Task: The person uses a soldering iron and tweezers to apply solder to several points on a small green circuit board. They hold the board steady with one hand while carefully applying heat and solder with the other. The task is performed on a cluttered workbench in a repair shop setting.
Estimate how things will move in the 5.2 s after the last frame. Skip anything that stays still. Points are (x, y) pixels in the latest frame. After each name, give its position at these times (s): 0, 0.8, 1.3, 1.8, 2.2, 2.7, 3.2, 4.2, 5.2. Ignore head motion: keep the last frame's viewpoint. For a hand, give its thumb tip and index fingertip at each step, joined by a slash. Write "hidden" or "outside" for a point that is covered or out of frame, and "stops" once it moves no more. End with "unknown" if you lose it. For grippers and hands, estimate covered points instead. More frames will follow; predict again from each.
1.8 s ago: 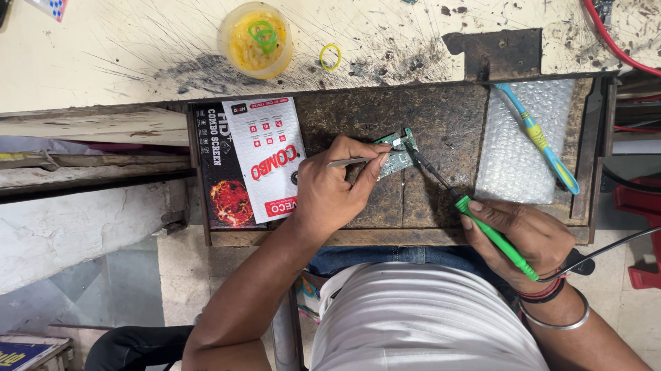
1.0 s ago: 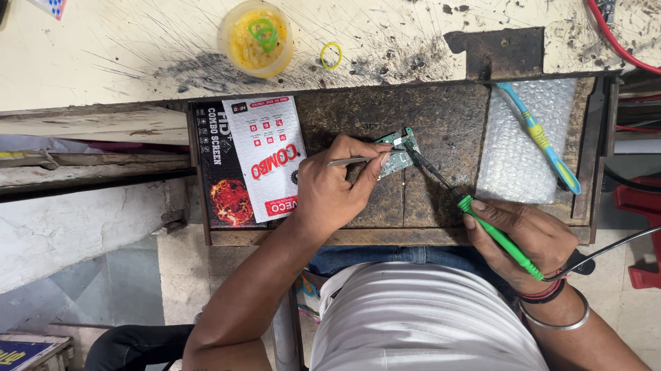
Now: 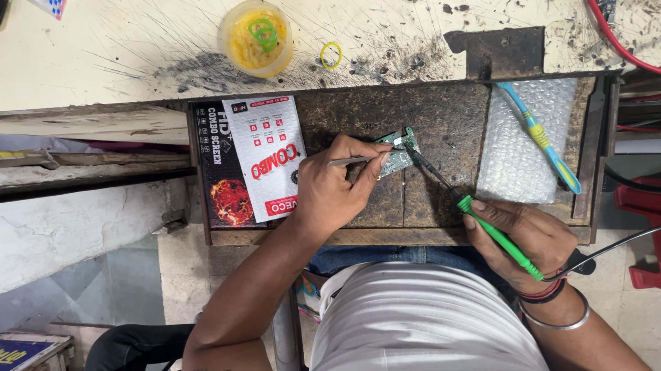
green-handled soldering iron: (476, 214) (474, 213) (468, 213) (466, 208) (471, 207) (474, 209) (489, 220) (491, 216) (481, 218)
metal tweezers: (362, 159) (360, 158) (343, 159) (330, 151) (324, 150) (333, 148) (351, 157) (358, 158) (360, 158)
left hand: (384, 157)/(369, 153) (384, 157)/(369, 153) (375, 155)/(369, 148) (357, 150)/(346, 148) (353, 145)/(343, 145) (363, 145)/(353, 144) (378, 152)/(369, 149) (382, 154)/(366, 151) (384, 155)/(369, 151)
right hand: (466, 215)/(477, 202) (465, 214)/(476, 201) (464, 220)/(472, 205) (460, 214)/(467, 201) (463, 211)/(473, 200) (468, 212)/(476, 204) (480, 219)/(492, 212) (482, 210)/(495, 204) (472, 216)/(484, 205)

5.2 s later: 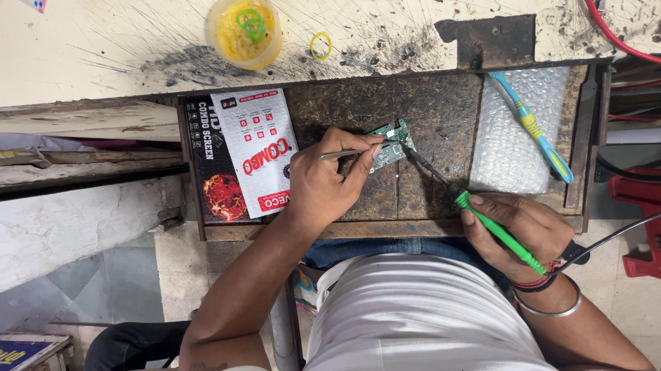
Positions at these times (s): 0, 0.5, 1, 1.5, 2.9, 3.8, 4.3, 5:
green-handled soldering iron: (474, 209) (474, 209) (473, 208) (473, 207) (467, 196) (463, 191) (461, 194) (473, 204)
metal tweezers: (352, 151) (353, 152) (352, 151) (352, 151) (349, 142) (349, 137) (350, 139) (353, 151)
right hand: (465, 207)/(477, 196) (466, 207)/(478, 198) (465, 206)/(476, 198) (465, 206)/(477, 198) (462, 195)/(469, 188) (457, 193)/(464, 184) (458, 195)/(466, 187) (465, 203)/(477, 193)

